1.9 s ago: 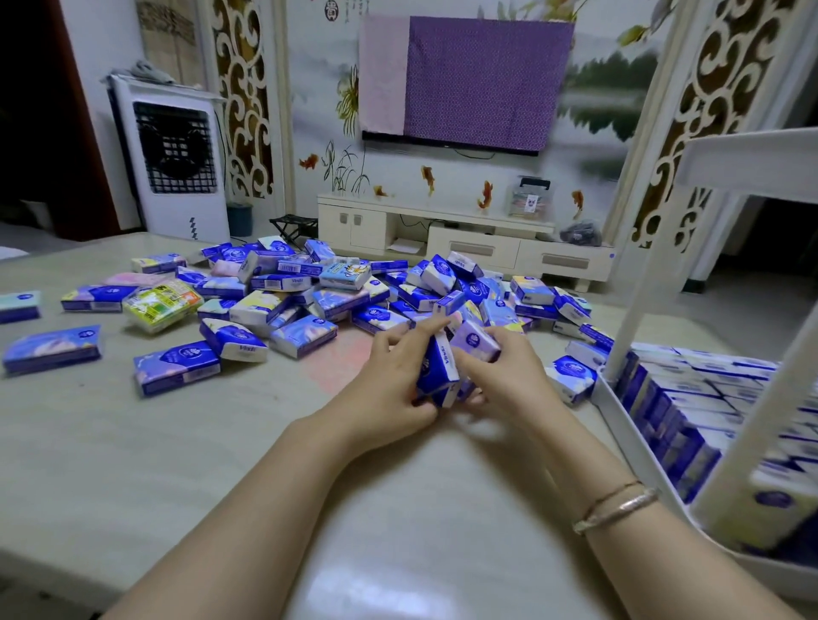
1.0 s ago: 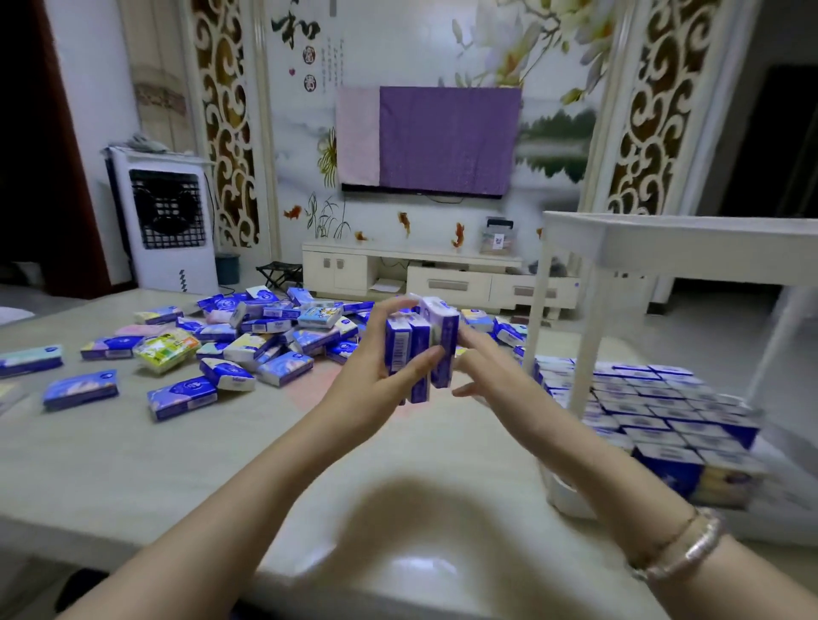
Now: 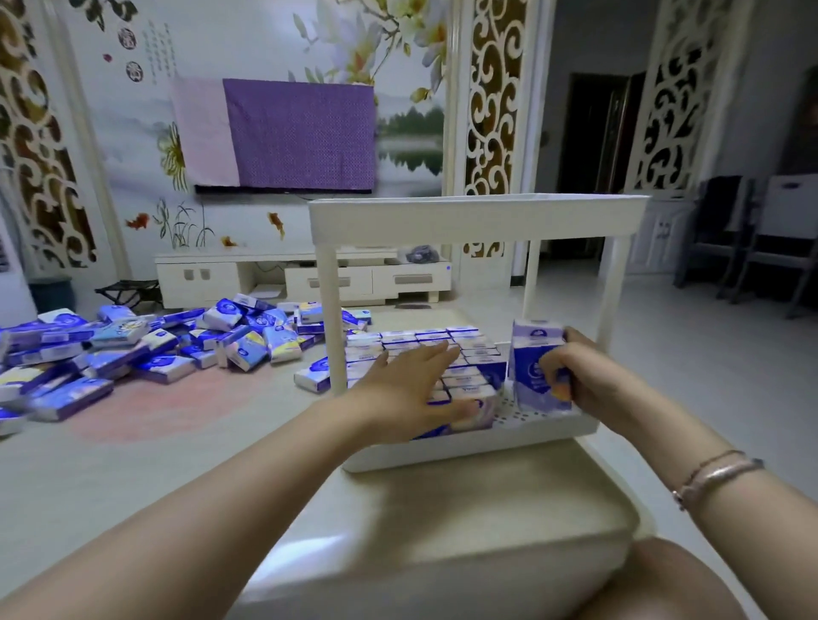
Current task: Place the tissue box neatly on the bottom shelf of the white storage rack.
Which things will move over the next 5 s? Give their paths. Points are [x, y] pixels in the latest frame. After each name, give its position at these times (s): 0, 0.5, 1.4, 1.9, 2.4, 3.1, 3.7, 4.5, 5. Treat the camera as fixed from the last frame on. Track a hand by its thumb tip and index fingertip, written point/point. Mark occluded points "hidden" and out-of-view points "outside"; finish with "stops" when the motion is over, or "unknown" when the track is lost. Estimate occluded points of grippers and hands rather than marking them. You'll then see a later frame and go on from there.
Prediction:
bunch of blue and lilac tissue packs: [539, 367] [511, 389] [512, 398] stops
bunch of blue and pastel tissue packs: hidden hidden hidden hidden hidden [68, 375] [109, 375] [92, 390] [140, 363]
light blue cartoon tissue pack: [120, 332] [120, 332] [120, 332] [120, 332] [120, 332] [113, 341] [118, 357] [126, 382] [126, 382]
left hand: [479, 403]/[461, 342] [465, 406]/[461, 357] [447, 369]/[446, 331] [164, 387]/[190, 376] [97, 395]/[60, 373] [84, 379]/[43, 353] [75, 374]/[69, 354] [68, 361]/[97, 371] [126, 335]/[119, 338]
right hand: [545, 376]/[538, 353] [516, 410]/[505, 356] [512, 372]/[494, 332] [229, 409]/[211, 404] [171, 367]/[174, 345] [117, 373]/[135, 313] [132, 382]/[133, 364] [158, 403]/[162, 375] [144, 341]/[159, 336]

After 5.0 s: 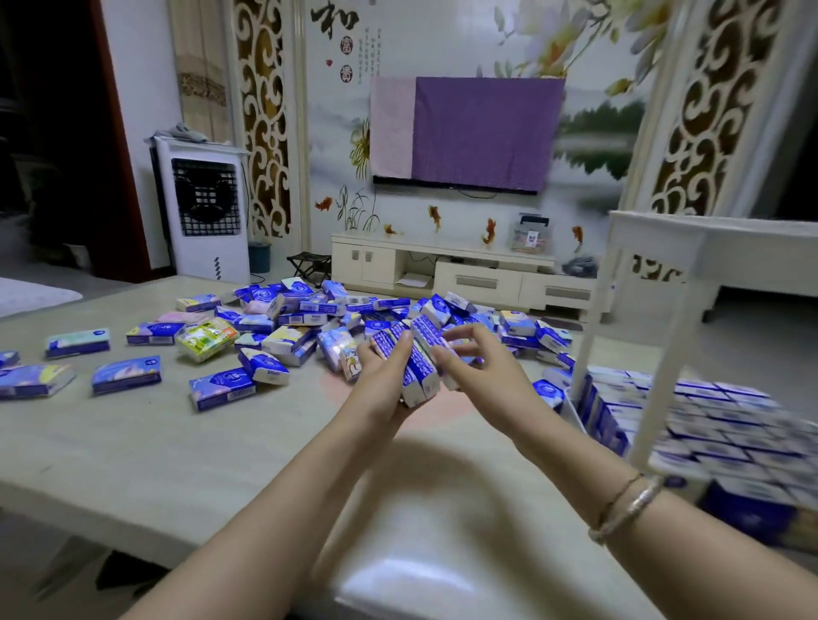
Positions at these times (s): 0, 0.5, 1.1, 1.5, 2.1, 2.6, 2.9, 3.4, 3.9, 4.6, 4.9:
bunch of blue and pastel tissue packs: [415, 358] [691, 358] outside outside outside outside outside stops
left hand: [414, 330]/[393, 328] [610, 335]/[671, 345] outside [788, 392]/[771, 363] [773, 432]/[745, 398] [776, 434]/[747, 399] [762, 413]/[754, 392] [725, 449]/[778, 448] [385, 395]/[405, 385] [350, 331]/[357, 347] [358, 344]/[357, 320]
right hand: [434, 341]/[440, 337] [636, 377]/[656, 332] outside outside [806, 457]/[787, 425] [780, 446]/[768, 431] outside outside/[800, 426] [457, 401]/[448, 386] [434, 349]/[437, 342] [428, 347]/[431, 337]

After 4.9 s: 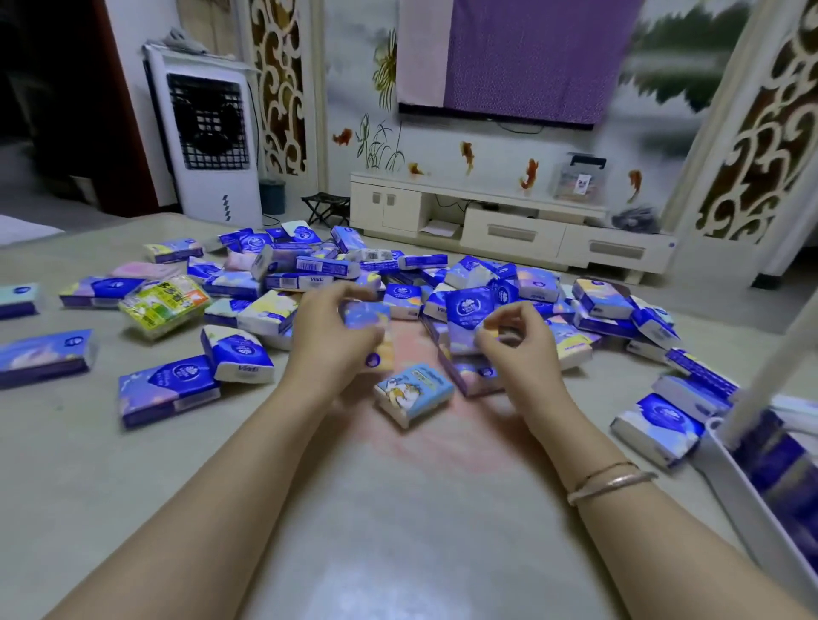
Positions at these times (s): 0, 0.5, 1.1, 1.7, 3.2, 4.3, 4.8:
bunch of blue and orange tissue packs: [368, 335] [394, 330] [402, 338] hidden outside hidden hidden
left hand: [379, 326]/[378, 289] [389, 289]/[374, 282] [396, 276]/[402, 295] unknown
right hand: [482, 334]/[491, 322] [436, 304]/[409, 304] [487, 322]/[505, 325] unknown

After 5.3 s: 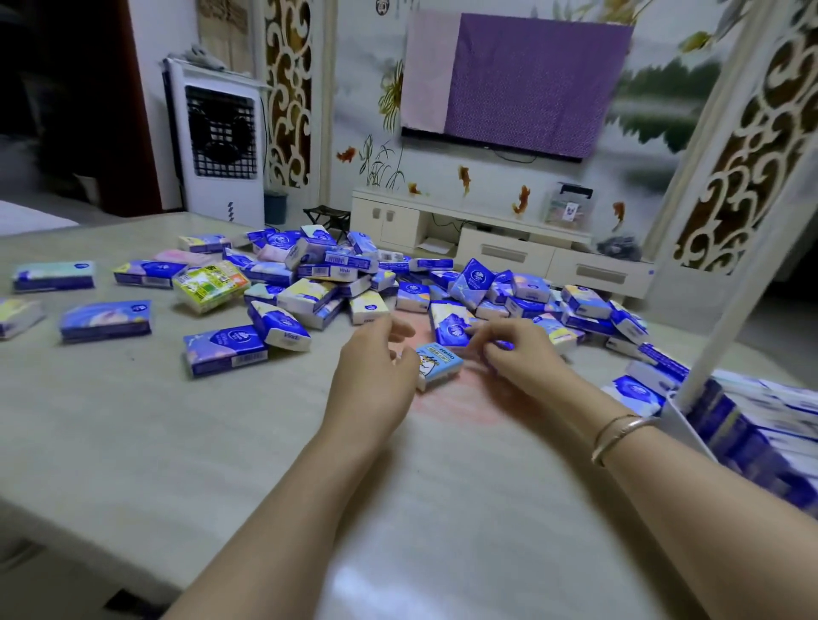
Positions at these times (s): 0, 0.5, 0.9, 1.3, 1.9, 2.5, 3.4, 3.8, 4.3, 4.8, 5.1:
bunch of blue and yellow tissue packs: [451, 323] [463, 329] [481, 299] [495, 314] outside hidden outside outside hidden hidden hidden
left hand: [402, 341]/[415, 327] [468, 336]/[464, 301] [506, 297]/[486, 285] [488, 260]/[510, 300] outside unknown
right hand: [491, 348]/[470, 353] [506, 367]/[527, 344] [536, 326]/[551, 298] [537, 290]/[548, 269] outside outside outside outside outside [485, 390]/[461, 370] [357, 333]/[349, 310]

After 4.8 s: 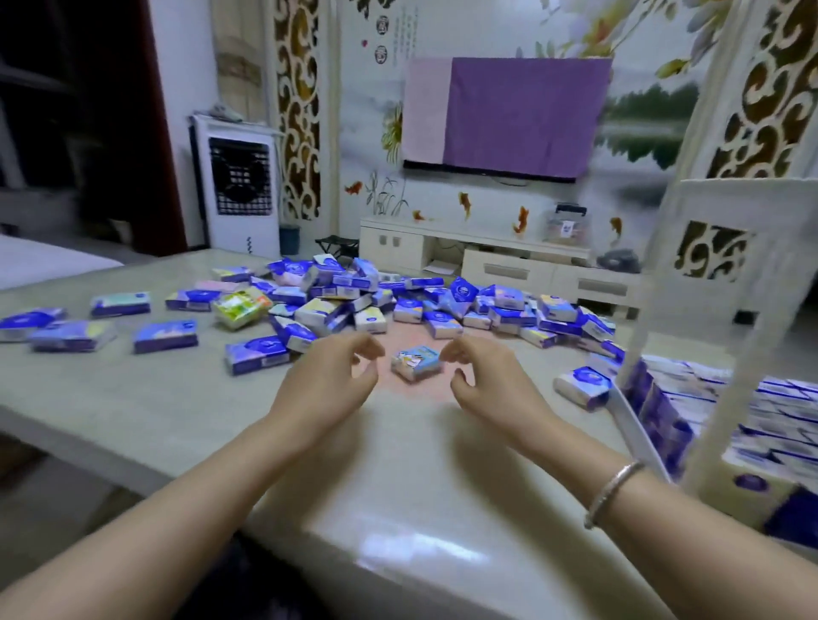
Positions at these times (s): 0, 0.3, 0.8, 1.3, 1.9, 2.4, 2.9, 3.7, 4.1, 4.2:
blue and pink tissue pack: [257, 354] [257, 354] [295, 341] [348, 323] [771, 407] outside outside outside hidden hidden
blue and white tissue pack: [294, 335] [294, 335] [299, 340] [382, 303] [791, 377] outside outside outside outside outside
cream and blue tissue pack: [371, 320] [371, 320] [367, 315] [434, 324] [733, 312] outside outside outside outside outside
left hand: [373, 365]/[386, 355] [303, 360]/[282, 311] [310, 345]/[290, 328] [391, 313]/[377, 291] outside/[814, 309] outside outside [746, 464]/[752, 445] [723, 525]/[756, 508] [726, 516]/[766, 499]
right hand: [457, 373]/[439, 359] [361, 338]/[354, 320] [351, 334]/[356, 326] [444, 315]/[442, 308] [807, 344]/[765, 360] outside outside outside outside outside

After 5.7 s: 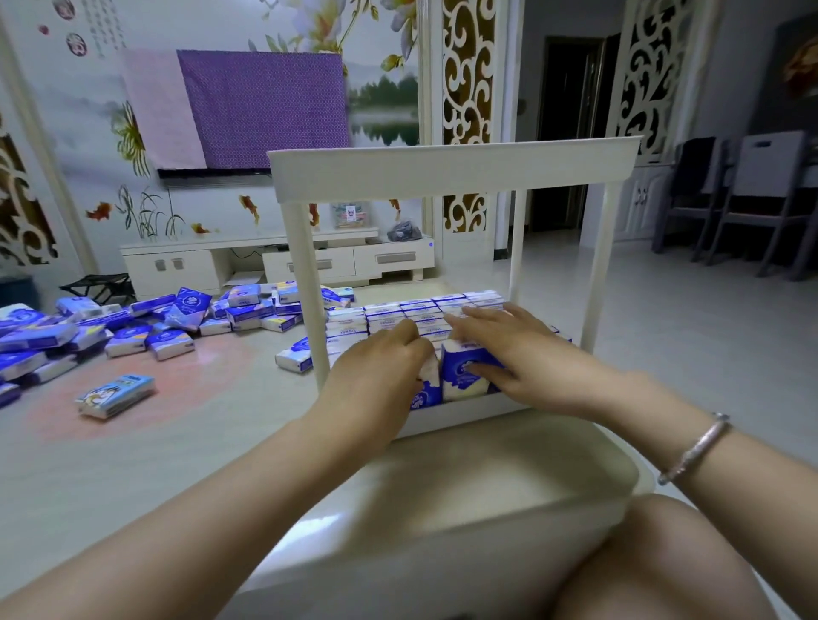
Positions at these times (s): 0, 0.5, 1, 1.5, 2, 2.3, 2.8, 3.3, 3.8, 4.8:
cream and blue tissue pack: [467, 371] [425, 381] hidden hidden hidden hidden hidden hidden hidden [420, 402]
blue pastel tissue pack: [170, 344] [170, 344] [170, 344] [170, 344] [160, 330] [153, 321] [143, 352] [475, 345] [522, 350] [514, 372]
blue and orange tissue packs: hidden hidden hidden hidden [236, 313] [211, 309] [202, 359] [573, 349] [564, 348] [515, 266]
left hand: [419, 374]/[430, 346] [406, 376]/[412, 318] [175, 409]/[221, 387] [133, 359]/[141, 342] [179, 346]/[178, 336] [156, 322]/[150, 303] [164, 354]/[150, 319] [484, 356]/[493, 334] [516, 340]/[516, 313] [448, 319]/[439, 300]
right hand: [467, 360]/[442, 323] [470, 375]/[432, 317] [293, 391]/[249, 387] [214, 355]/[218, 329] [238, 318]/[231, 292] [210, 323]/[209, 291] [179, 360]/[188, 314] [572, 359]/[560, 321] [561, 333]/[533, 310] [514, 267]/[518, 257]

